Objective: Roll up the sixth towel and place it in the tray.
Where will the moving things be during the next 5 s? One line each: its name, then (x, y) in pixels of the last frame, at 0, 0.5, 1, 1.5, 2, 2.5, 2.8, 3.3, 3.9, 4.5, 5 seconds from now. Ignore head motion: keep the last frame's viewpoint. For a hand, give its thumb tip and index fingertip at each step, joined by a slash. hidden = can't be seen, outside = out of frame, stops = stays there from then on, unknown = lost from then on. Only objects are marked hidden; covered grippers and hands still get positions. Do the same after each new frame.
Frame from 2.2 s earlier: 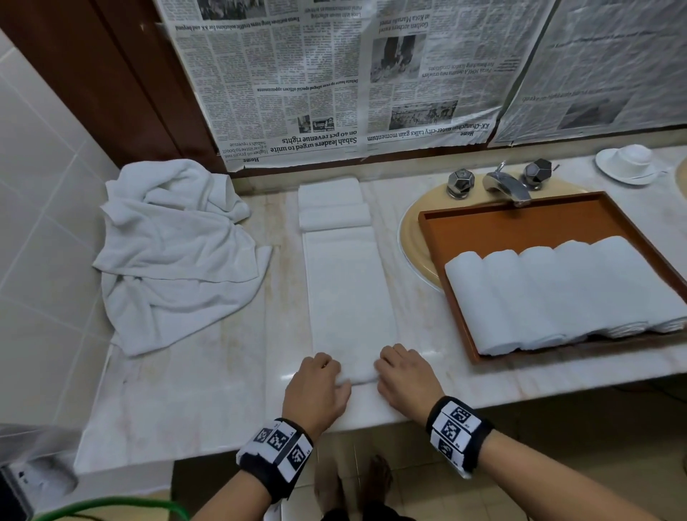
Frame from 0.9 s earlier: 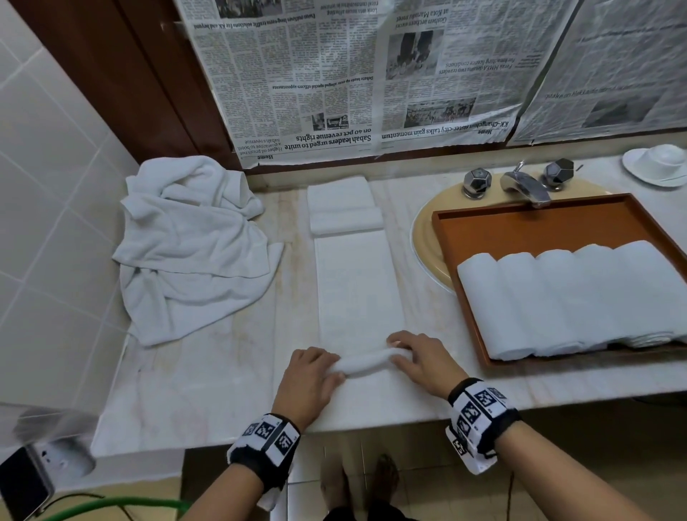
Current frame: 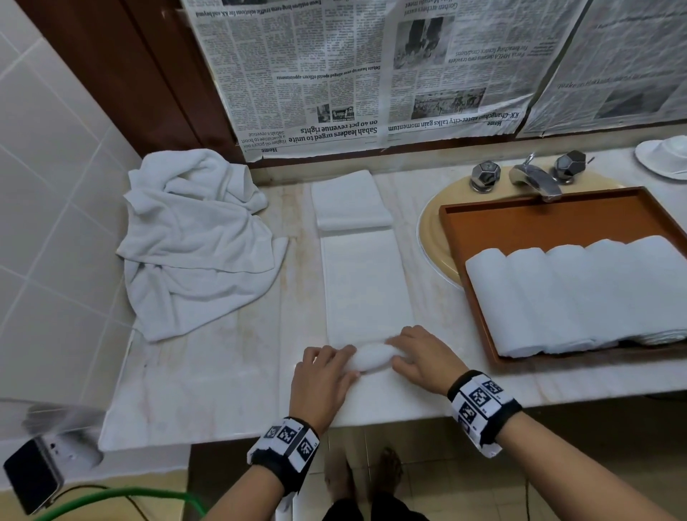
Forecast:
left hand: (360, 375)/(353, 356) (351, 350)/(345, 347) (370, 376)/(359, 360) (372, 385)/(366, 358) (370, 384)/(362, 364) (365, 368)/(361, 349) (360, 348)/(355, 338) (362, 359)/(358, 343) (369, 374)/(362, 350) (367, 366)/(359, 344) (364, 362)/(358, 331)
right hand: (394, 357)/(388, 344) (396, 343)/(393, 343) (407, 358)/(394, 348) (390, 369)/(386, 360) (389, 365)/(392, 364) (385, 362)/(382, 349) (391, 372)/(387, 342) (390, 357)/(384, 335) (385, 362)/(381, 345) (381, 359)/(378, 337) (383, 350)/(382, 333)

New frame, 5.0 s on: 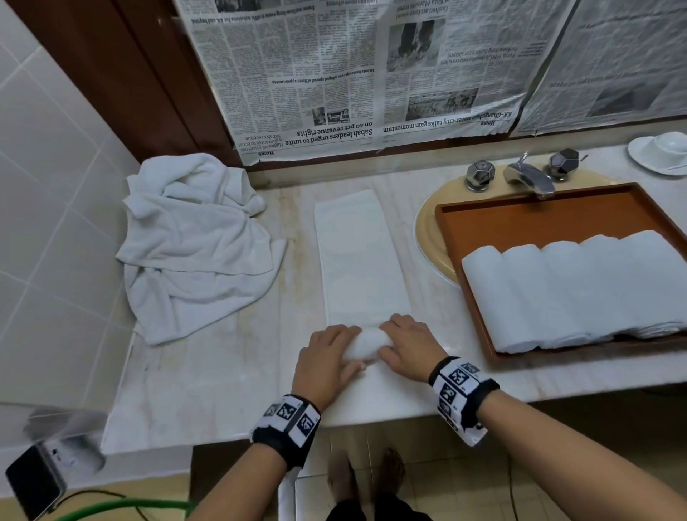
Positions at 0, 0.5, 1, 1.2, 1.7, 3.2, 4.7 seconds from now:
white hand towel: (361, 281) (367, 294) (369, 301) (372, 302) (364, 307) (368, 318) (371, 310)
left hand: (363, 361)/(357, 330) (367, 370)/(362, 343) (363, 372)/(361, 348) (372, 371)/(365, 336) (379, 368)/(363, 351) (370, 386)/(364, 344) (381, 370)/(369, 328)
right hand: (382, 348)/(381, 332) (391, 371)/(386, 352) (388, 383)/(386, 356) (381, 365)/(381, 348) (392, 385)/(396, 358) (383, 365)/(379, 344) (390, 354)/(398, 344)

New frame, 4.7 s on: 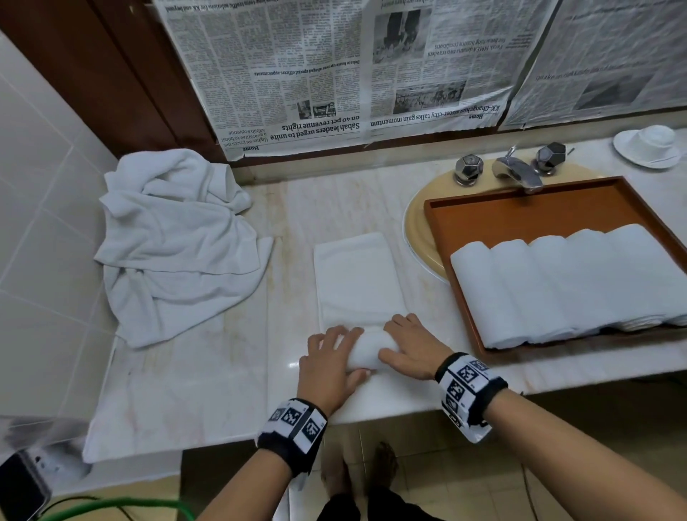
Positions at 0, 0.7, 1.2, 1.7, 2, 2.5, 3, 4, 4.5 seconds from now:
white hand towel: (360, 308) (358, 312) (360, 322) (353, 333) (357, 334) (360, 334) (365, 332) stops
left hand: (370, 368)/(358, 327) (360, 355)/(349, 329) (358, 368)/(345, 327) (368, 386)/(340, 360) (372, 382)/(356, 338) (360, 373)/(347, 327) (354, 363)/(350, 333) (364, 362)/(352, 318) (357, 354)/(356, 308)
right hand: (379, 352)/(387, 341) (378, 341)/(374, 327) (366, 357)/(366, 335) (371, 378)/(376, 349) (368, 353)/(373, 336) (369, 364)/(372, 334) (381, 357)/(375, 323) (373, 351)/(378, 320) (371, 349)/(374, 321)

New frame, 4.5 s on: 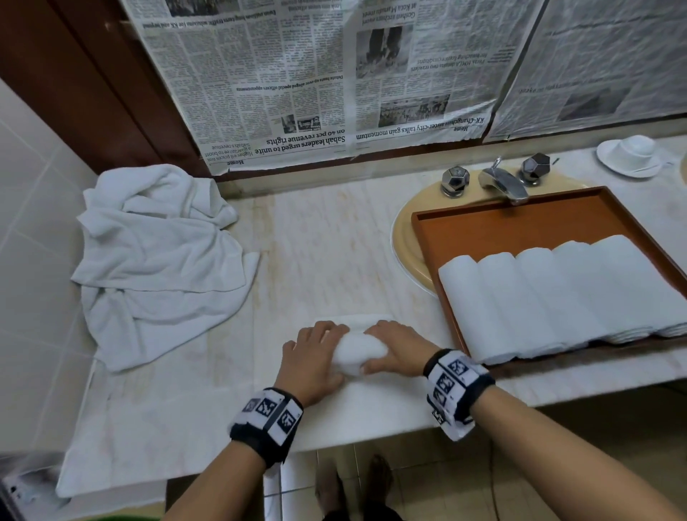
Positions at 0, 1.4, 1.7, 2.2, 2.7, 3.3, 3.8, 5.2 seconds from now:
white hand towel: (357, 348) (369, 381) (374, 399) (506, 413) outside outside outside outside
left hand: (344, 374)/(343, 325) (358, 404)/(349, 370) (357, 417)/(359, 379) (450, 410)/(468, 357) (668, 353)/(683, 307) outside outside (681, 256)/outside
right hand: (359, 368)/(362, 338) (375, 400)/(388, 369) (381, 416)/(394, 381) (496, 422)/(499, 371) outside outside outside outside

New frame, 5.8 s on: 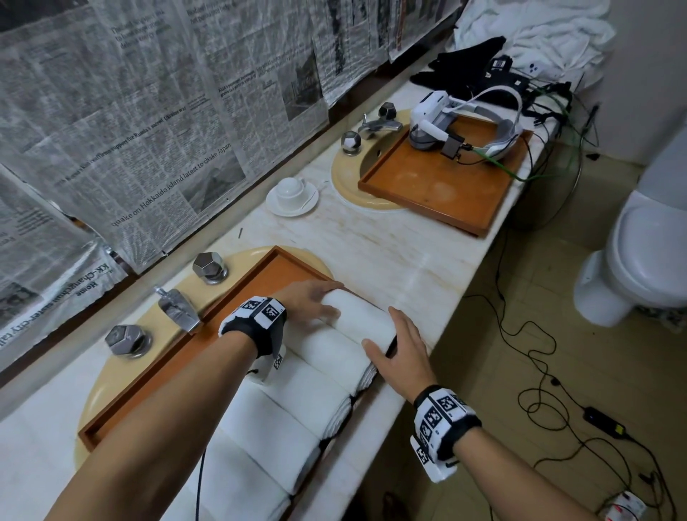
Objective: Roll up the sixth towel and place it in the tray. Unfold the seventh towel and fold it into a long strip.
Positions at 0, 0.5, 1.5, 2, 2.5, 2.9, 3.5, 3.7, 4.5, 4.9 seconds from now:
white hand towel: (361, 319) (353, 317) (343, 331) stops
left hand: (337, 311)/(343, 282) (329, 308)/(329, 279) outside outside outside outside outside outside outside outside
right hand: (367, 340)/(389, 306) (363, 334)/(375, 300) outside/(93, 519) outside outside outside outside outside outside outside

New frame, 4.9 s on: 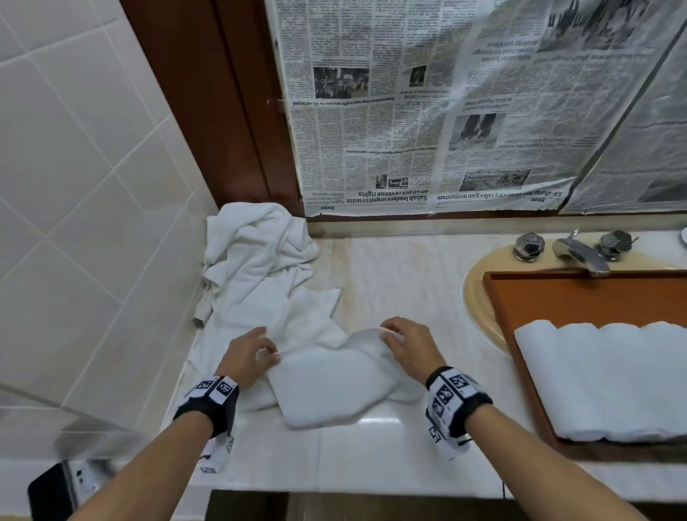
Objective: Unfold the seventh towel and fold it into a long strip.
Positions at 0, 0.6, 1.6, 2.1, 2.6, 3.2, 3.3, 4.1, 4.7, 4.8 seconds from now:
white hand towel: (327, 374) (361, 403) outside outside (418, 490) (399, 443) (399, 434) (396, 333) (392, 337) (392, 337)
left hand: (278, 361)/(277, 358) (340, 391)/(337, 390) (332, 456)/(325, 460) (296, 370)/(305, 373) (291, 361)/(293, 368) (292, 308)/(293, 313) (293, 308)/(298, 312) (324, 250)/(328, 252) (338, 267)/(336, 257) (355, 291)/(350, 284)
right hand: (384, 334)/(382, 332) (396, 384)/(394, 368) (487, 470)/(477, 460) (549, 389)/(550, 394) (517, 379)/(524, 382) (512, 325)/(507, 324) (502, 319)/(500, 319) (446, 249)/(446, 251) (430, 264)/(434, 254) (418, 285)/(424, 274)

